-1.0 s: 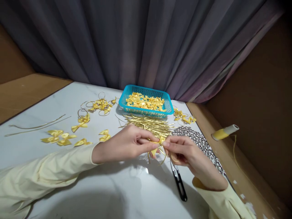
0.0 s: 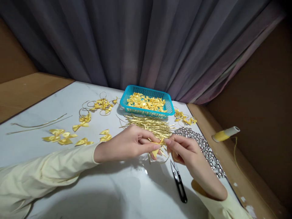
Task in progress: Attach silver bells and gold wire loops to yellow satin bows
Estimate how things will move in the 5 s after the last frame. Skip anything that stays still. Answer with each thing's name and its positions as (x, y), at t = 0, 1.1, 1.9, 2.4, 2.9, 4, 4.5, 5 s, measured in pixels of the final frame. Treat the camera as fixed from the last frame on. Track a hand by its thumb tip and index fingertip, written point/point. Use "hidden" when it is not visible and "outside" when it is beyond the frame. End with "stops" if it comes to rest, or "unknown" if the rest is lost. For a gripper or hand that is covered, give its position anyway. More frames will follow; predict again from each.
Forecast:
yellow satin bow: (160, 145) (158, 144) (160, 144) (160, 142) (159, 140) (157, 137) (153, 128) (152, 130)
thin gold wire loop: (162, 156) (161, 156) (162, 156) (161, 154) (161, 151) (163, 147) (171, 146) (168, 153)
left hand: (161, 148)/(160, 153) (159, 146)/(162, 146) (157, 147)/(166, 144) (159, 143)/(162, 140) (160, 139)/(161, 135) (160, 134)/(161, 133) (156, 124)/(156, 128) (153, 127)/(156, 129)
right hand: (165, 140)/(172, 155) (165, 136)/(164, 149) (165, 135)/(173, 150) (167, 136)/(168, 148) (164, 145)/(164, 155) (165, 150)/(170, 164) (174, 154)/(167, 141) (168, 156)/(164, 156)

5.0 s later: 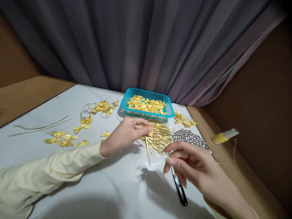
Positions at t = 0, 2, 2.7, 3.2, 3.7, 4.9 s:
yellow satin bow: (152, 131) (133, 147) (129, 147) stops
thin gold wire loop: (168, 154) (230, 162) (156, 161) (153, 155) (146, 158) (141, 167)
left hand: (154, 129)/(156, 131) (133, 145)/(135, 145) (144, 168)/(153, 167) unknown
right hand: (168, 157)/(165, 157) (239, 149)/(237, 141) (157, 143)/(151, 143) (155, 145)/(150, 142) (151, 146)/(147, 144) (184, 139)/(185, 139)

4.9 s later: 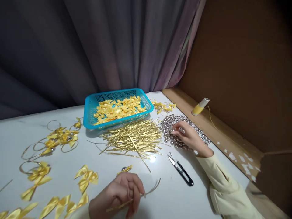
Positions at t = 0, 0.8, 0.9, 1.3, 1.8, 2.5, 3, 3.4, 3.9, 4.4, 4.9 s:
thin gold wire loop: (142, 195) (137, 171) (134, 169) (135, 171) (141, 171) (125, 186) (129, 142) (126, 150) (119, 162) (127, 168) (128, 172)
small silver bell: (172, 132) (180, 124) (170, 130) (160, 145) (143, 171) hidden hidden hidden hidden hidden hidden
left hand: (126, 204)/(143, 196) (140, 179)/(144, 174) (139, 172)/(142, 169) (132, 171)/(137, 172) (138, 175)/(141, 188) (122, 181)/(124, 194) (73, 197)/(123, 145) (102, 163)/(117, 143) (114, 164)/(112, 179) (125, 166)/(128, 177) (124, 167)/(127, 180)
right hand: (172, 132)/(173, 132) (179, 124)/(177, 123) (171, 133)/(170, 138) (140, 179)/(128, 190) (147, 169)/(138, 158) (134, 171)/(119, 150) (141, 149)/(131, 131) (127, 155)/(116, 161) (130, 153)/(119, 143) (136, 161)/(124, 141) (134, 161)/(123, 142)

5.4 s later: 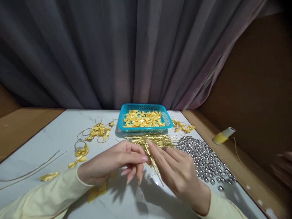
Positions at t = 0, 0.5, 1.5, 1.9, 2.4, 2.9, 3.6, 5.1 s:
yellow satin bow: (139, 178) (139, 178) (139, 178) (139, 178) (139, 178) (139, 178) (139, 178) (146, 161)
thin gold wire loop: (151, 161) (150, 166) (147, 163) (148, 164) (150, 163) (149, 174) (149, 177) hidden
left hand: (149, 158)/(148, 169) (150, 164)/(146, 176) (148, 164)/(144, 170) (148, 165)/(147, 172) (151, 167)/(150, 166) (143, 171)/(148, 166) (141, 173)/(145, 176) (142, 160)/(142, 168)
right hand: (158, 163)/(148, 146) (158, 163)/(148, 150) (155, 164)/(142, 160) (159, 164)/(145, 162) (159, 165)/(149, 159) (158, 165)/(148, 162) (157, 168)/(150, 169) unknown

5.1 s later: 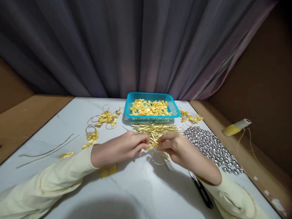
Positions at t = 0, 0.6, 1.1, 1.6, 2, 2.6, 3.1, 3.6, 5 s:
yellow satin bow: (152, 145) (155, 144) (157, 146) (159, 146) (159, 146) (158, 147) (159, 146) stops
left hand: (148, 145)/(148, 151) (156, 141)/(151, 151) (157, 146)/(154, 157) (159, 145)/(155, 155) (159, 145)/(154, 155) (159, 151)/(153, 158) (159, 149)/(153, 157) (159, 148)/(153, 156) (154, 148)/(149, 158)

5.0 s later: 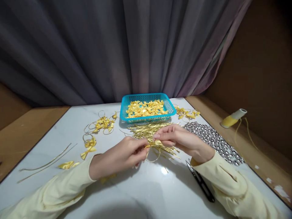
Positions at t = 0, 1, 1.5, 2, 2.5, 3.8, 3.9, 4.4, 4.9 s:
yellow satin bow: (151, 145) (146, 142) (147, 151) (147, 152) (145, 152) (147, 150) (147, 151) (148, 149) (147, 140)
thin gold wire loop: (153, 155) (150, 153) (149, 160) (147, 163) (147, 162) (150, 160) (150, 161) (151, 159) (150, 150)
left hand: (148, 149)/(144, 160) (143, 146)/(138, 155) (148, 153)/(140, 164) (148, 155)/(141, 167) (148, 156)/(140, 167) (147, 153)/(140, 166) (147, 155)/(140, 167) (147, 154)/(142, 164) (145, 144)/(145, 154)
right hand: (154, 138)/(156, 144) (183, 126)/(171, 118) (177, 117)/(174, 114) (173, 134)/(159, 136) (164, 150)/(150, 153) (155, 147)/(155, 153) (154, 148)/(155, 155) (150, 149)/(154, 156) (152, 144)/(157, 162)

